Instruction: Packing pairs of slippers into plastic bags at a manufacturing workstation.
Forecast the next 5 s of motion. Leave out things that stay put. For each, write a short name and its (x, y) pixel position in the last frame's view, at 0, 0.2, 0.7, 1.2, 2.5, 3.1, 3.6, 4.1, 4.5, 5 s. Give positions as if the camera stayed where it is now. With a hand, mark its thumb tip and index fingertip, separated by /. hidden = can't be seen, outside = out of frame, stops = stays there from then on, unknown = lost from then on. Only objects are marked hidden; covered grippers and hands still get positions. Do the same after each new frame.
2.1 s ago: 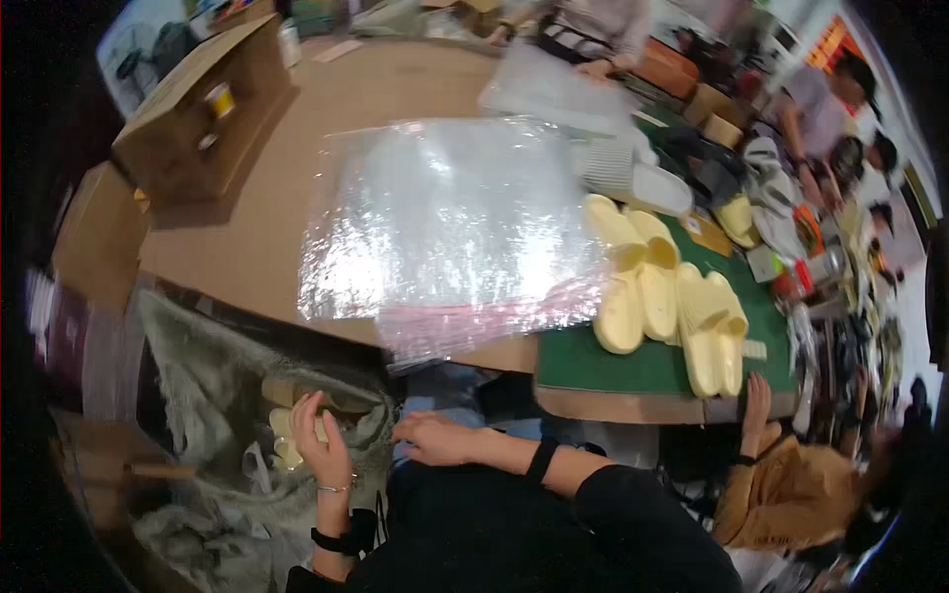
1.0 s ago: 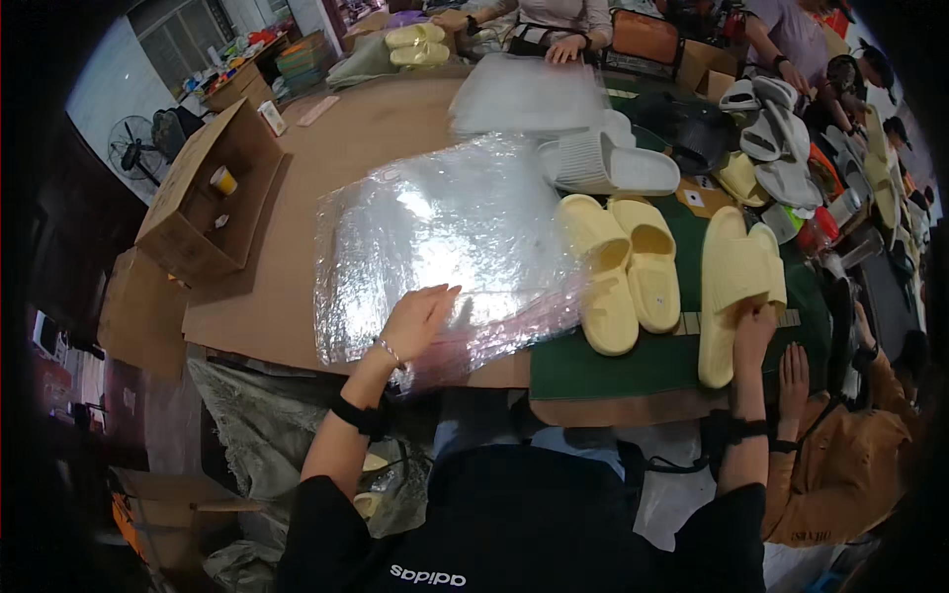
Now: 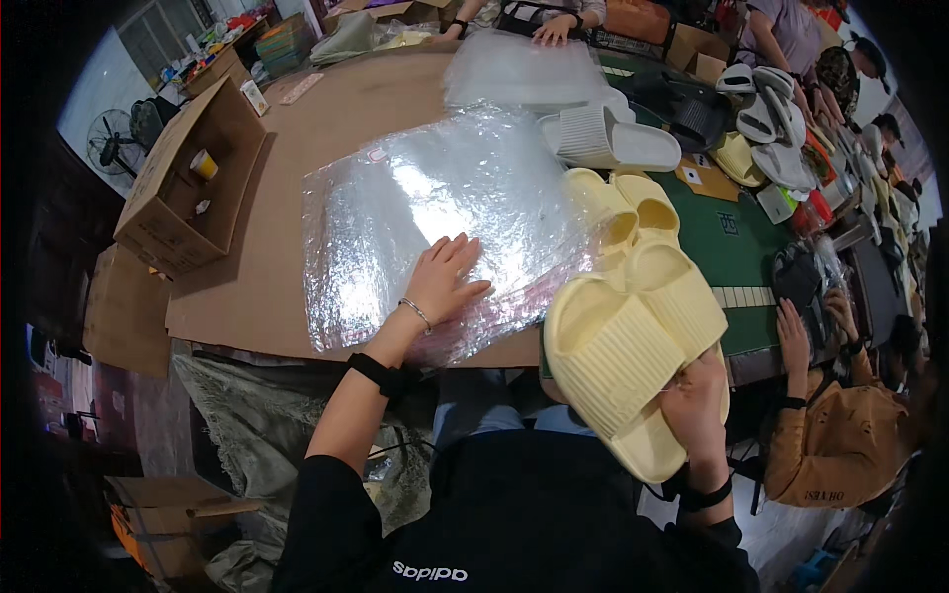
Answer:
pair of yellow slippers: (638, 356) (609, 362) (603, 366) (655, 372) (607, 335) (640, 348) (554, 281) (450, 268) (337, 188) (298, 253)
pair of yellow slippers: (626, 215) (626, 215) (626, 215) (626, 215) (626, 215) (626, 215) (626, 215) (626, 215) (626, 215) (646, 244)
clear plastic bag: hidden hidden hidden hidden (486, 234) (555, 264) (552, 264) (474, 294) (369, 223) (296, 261)
left hand: (481, 281)/(475, 241) (473, 275)/(473, 246) (473, 307)/(477, 265) (484, 310)/(491, 277) (494, 265)/(504, 247) (521, 319)/(537, 286) (583, 385)/(602, 346) (486, 326)/(407, 288) (350, 287)/(362, 284) (251, 326)/(235, 316)
right hand: (662, 371)/(659, 344) (637, 375)/(635, 352) (592, 387)/(602, 375) (604, 378)/(621, 380) (581, 359)/(595, 359) (559, 354)/(579, 358) (534, 313)/(537, 295) (503, 236)/(519, 238) (388, 235)/(380, 215) (619, 259)/(633, 231)

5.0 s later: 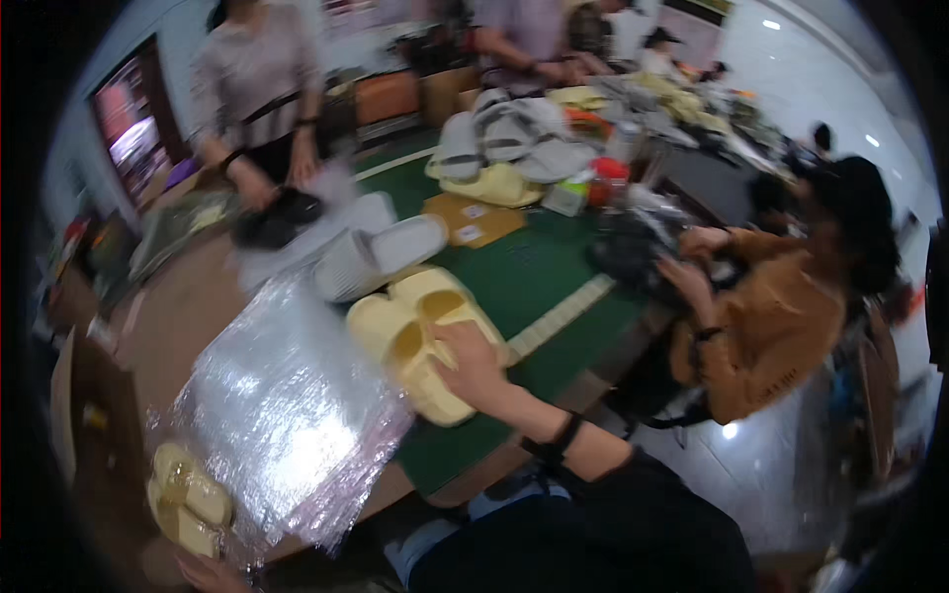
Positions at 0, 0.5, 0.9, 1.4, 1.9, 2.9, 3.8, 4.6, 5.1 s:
pair of yellow slippers: (426, 341) (422, 348) (472, 378) (470, 374) (486, 368) (477, 371) (466, 447) (430, 496) (458, 464)
clear plastic bag: (196, 501) (196, 513) (197, 525) stops
left hand: (202, 569)/(187, 566) (355, 477)/(315, 441) (355, 481)/(319, 448) (348, 480)/(325, 454) (335, 464)/(330, 452) (350, 464)/(345, 442) (346, 404)/(359, 390) (358, 435)/(346, 399) (339, 458)/(330, 426)
right hand: (414, 366)/(411, 336) (415, 344)/(422, 334) (468, 382)/(475, 363) (468, 379)/(481, 365) (486, 367)/(494, 357) (481, 365)/(489, 356) (492, 439)/(478, 394) (462, 496)/(426, 482) (456, 475)/(458, 462)

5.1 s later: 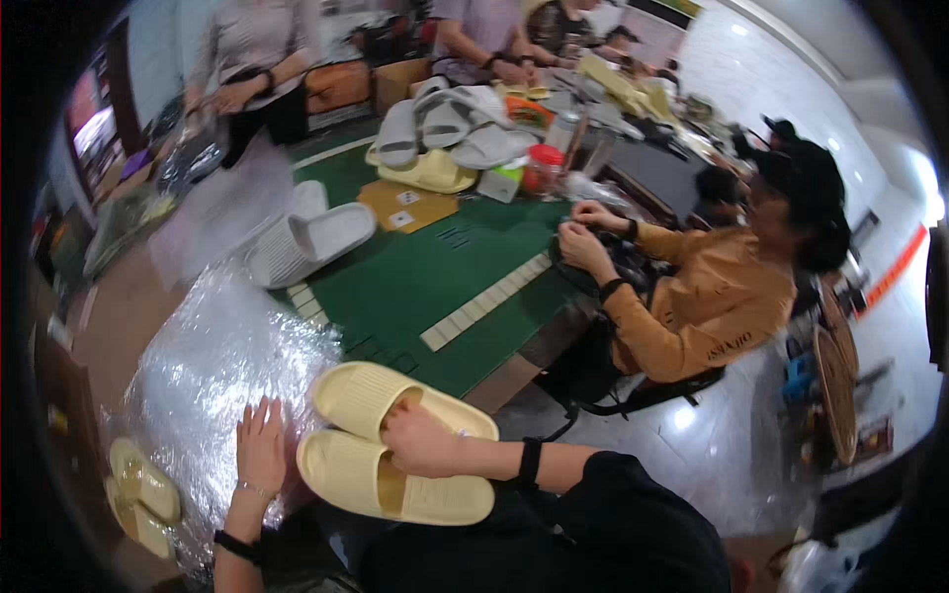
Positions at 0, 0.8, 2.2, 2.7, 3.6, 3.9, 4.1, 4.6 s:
pair of yellow slippers: (397, 443) (338, 426) (130, 417) (122, 462) stops
pair of black slippers: (593, 259) (593, 259) (593, 259) (593, 259) (593, 259) (593, 259) (593, 259) (503, 286)
stack of clear plastic bags: (230, 393) (230, 393) (230, 393) (252, 378) (202, 422) (212, 405) (250, 362) (262, 375)
clear plastic bag: (245, 385) (296, 402) (155, 441) (144, 465) stops
left hand: (284, 434)/(277, 401) (317, 452)/(311, 411) (159, 495)/(150, 479) (169, 526)/(152, 524) (220, 516)/(209, 527) (242, 507)/(218, 508) (279, 485)/(248, 476) (296, 471)/(252, 447)
right hand: (396, 455)/(399, 442) (327, 438)/(326, 421) (191, 468)/(161, 438) (313, 323)/(326, 296) (240, 404)/(236, 378) (271, 377)/(253, 346) (323, 334)/(309, 308) (500, 276)/(516, 247)

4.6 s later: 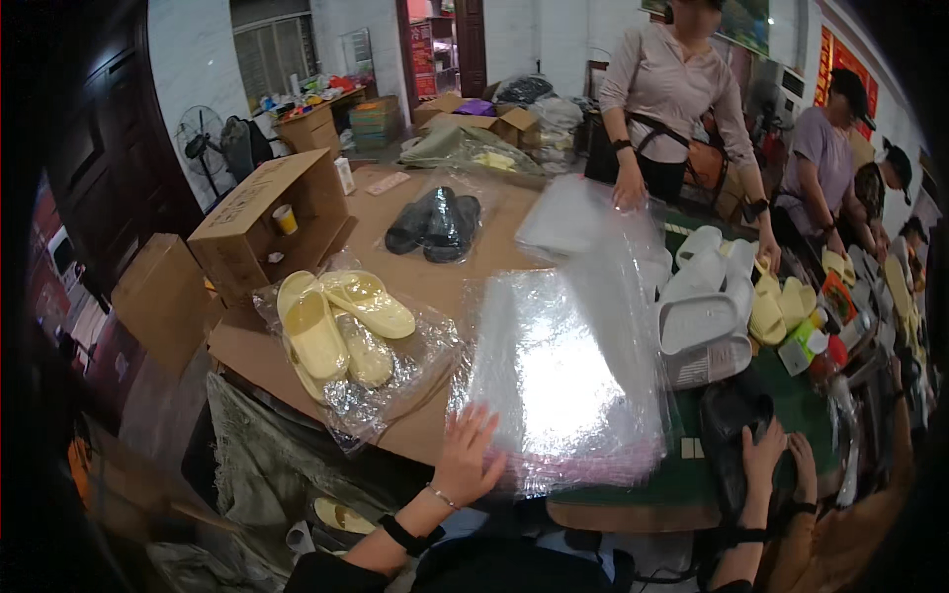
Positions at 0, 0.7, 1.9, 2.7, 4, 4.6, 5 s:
pair of black slippers: (738, 437) (723, 439) (642, 495) (609, 463) (518, 384) (511, 339) (358, 277)
clear plastic bag: hidden hidden (567, 393) (586, 408) (519, 403) (511, 359) (362, 305)
left hand: (503, 455)/(490, 413) (520, 444)/(526, 413) (562, 420)/(567, 407) (588, 477)/(605, 456) (472, 438)/(431, 407) (461, 367)/(448, 348) (334, 288)/(322, 293)
right hand: (747, 429)/(771, 414) (733, 440)/(745, 433) (640, 550)/(659, 505) (613, 491)/(619, 469) (568, 516)/(567, 496) (619, 427)/(622, 405) (592, 433)/(613, 403)

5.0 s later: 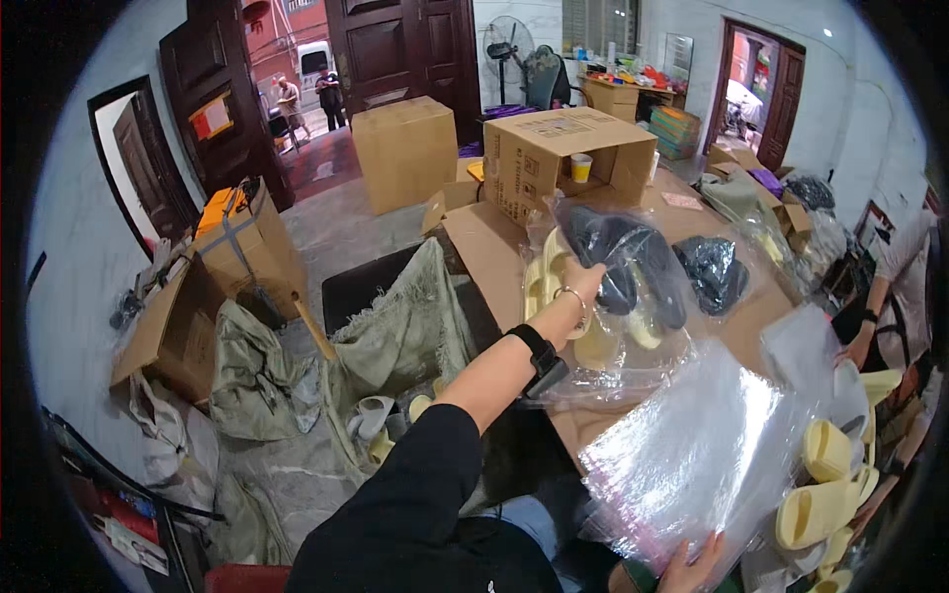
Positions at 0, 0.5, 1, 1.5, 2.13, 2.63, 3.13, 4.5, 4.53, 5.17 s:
pair of yellow slippers: (820, 482) (820, 482) (820, 482) (814, 486) (811, 481) outside outside (673, 586) (676, 582) (718, 494)
clear plastic bag: (618, 294) (651, 269) stops
clear plastic bag: hidden hidden hidden hidden hidden hidden (710, 484) (726, 536) (726, 537) (719, 532)
left hand: (611, 263)/(593, 258) (652, 452)/(683, 423) (619, 497)/(646, 463) (621, 496)/(649, 464) (617, 499)/(645, 466) (616, 504)/(643, 479) (638, 487)/(665, 478) (659, 582)/(703, 575) (655, 588)/(702, 581) outside
right hand: (684, 541)/(717, 531) (686, 547)/(713, 539) (718, 586)/(747, 582) (841, 520)/(856, 504) (806, 493)/(816, 491) outside outside outside/(674, 582) outside/(680, 578) (713, 485)/(740, 480)

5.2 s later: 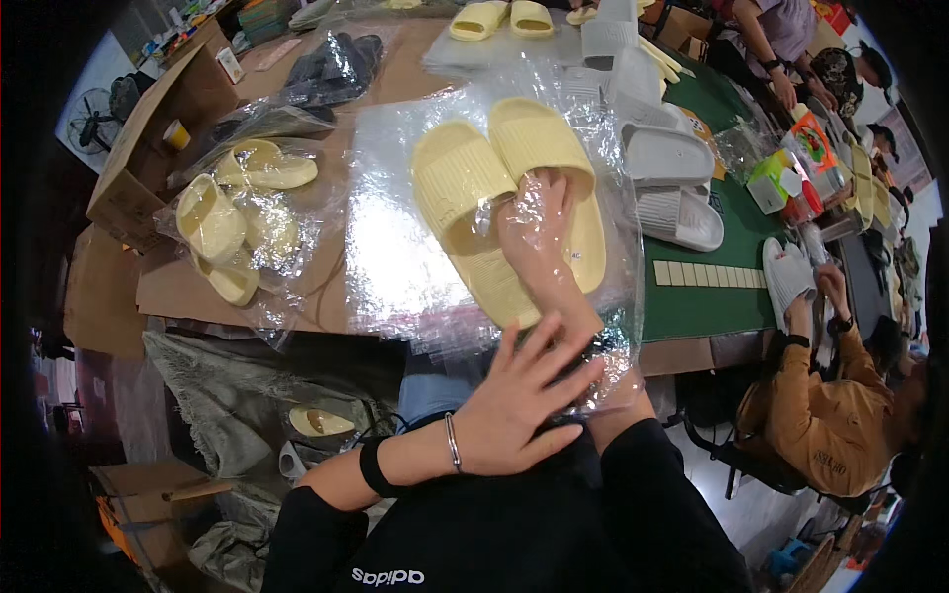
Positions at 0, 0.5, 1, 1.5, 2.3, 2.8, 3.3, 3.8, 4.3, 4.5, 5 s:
pair of yellow slippers: (509, 205) (506, 224) (493, 214) (496, 209) (499, 209) (251, 174) (210, 202) (241, 161) stops
pair of light gray slippers: (669, 184) (669, 184) (669, 184) (669, 184) (669, 184) (669, 184) (669, 184) (669, 184) (669, 184) (644, 174) (711, 174)
clear plastic bag: (534, 237) (517, 223) (497, 211) (505, 202) (504, 200) (255, 183) (217, 208) (253, 171) stops
left hand: (563, 408)/(584, 347) (489, 269)/(466, 238) (503, 220)/(466, 233) (499, 209)/(474, 224) (490, 186)/(487, 199) (246, 236)/(233, 217) (220, 180)/(212, 164) (340, 222)/(325, 181) (444, 307)/(436, 264) stops
right hand: (494, 205)/(515, 174) (536, 423)/(526, 372) (568, 296)/(585, 257) (565, 294)/(573, 267) (581, 288)/(582, 262) (564, 295)/(568, 267) (550, 289)/(557, 260) (564, 295)/(569, 265) (634, 197)/(647, 163) (621, 147)/(618, 117) (782, 170)/(789, 156)

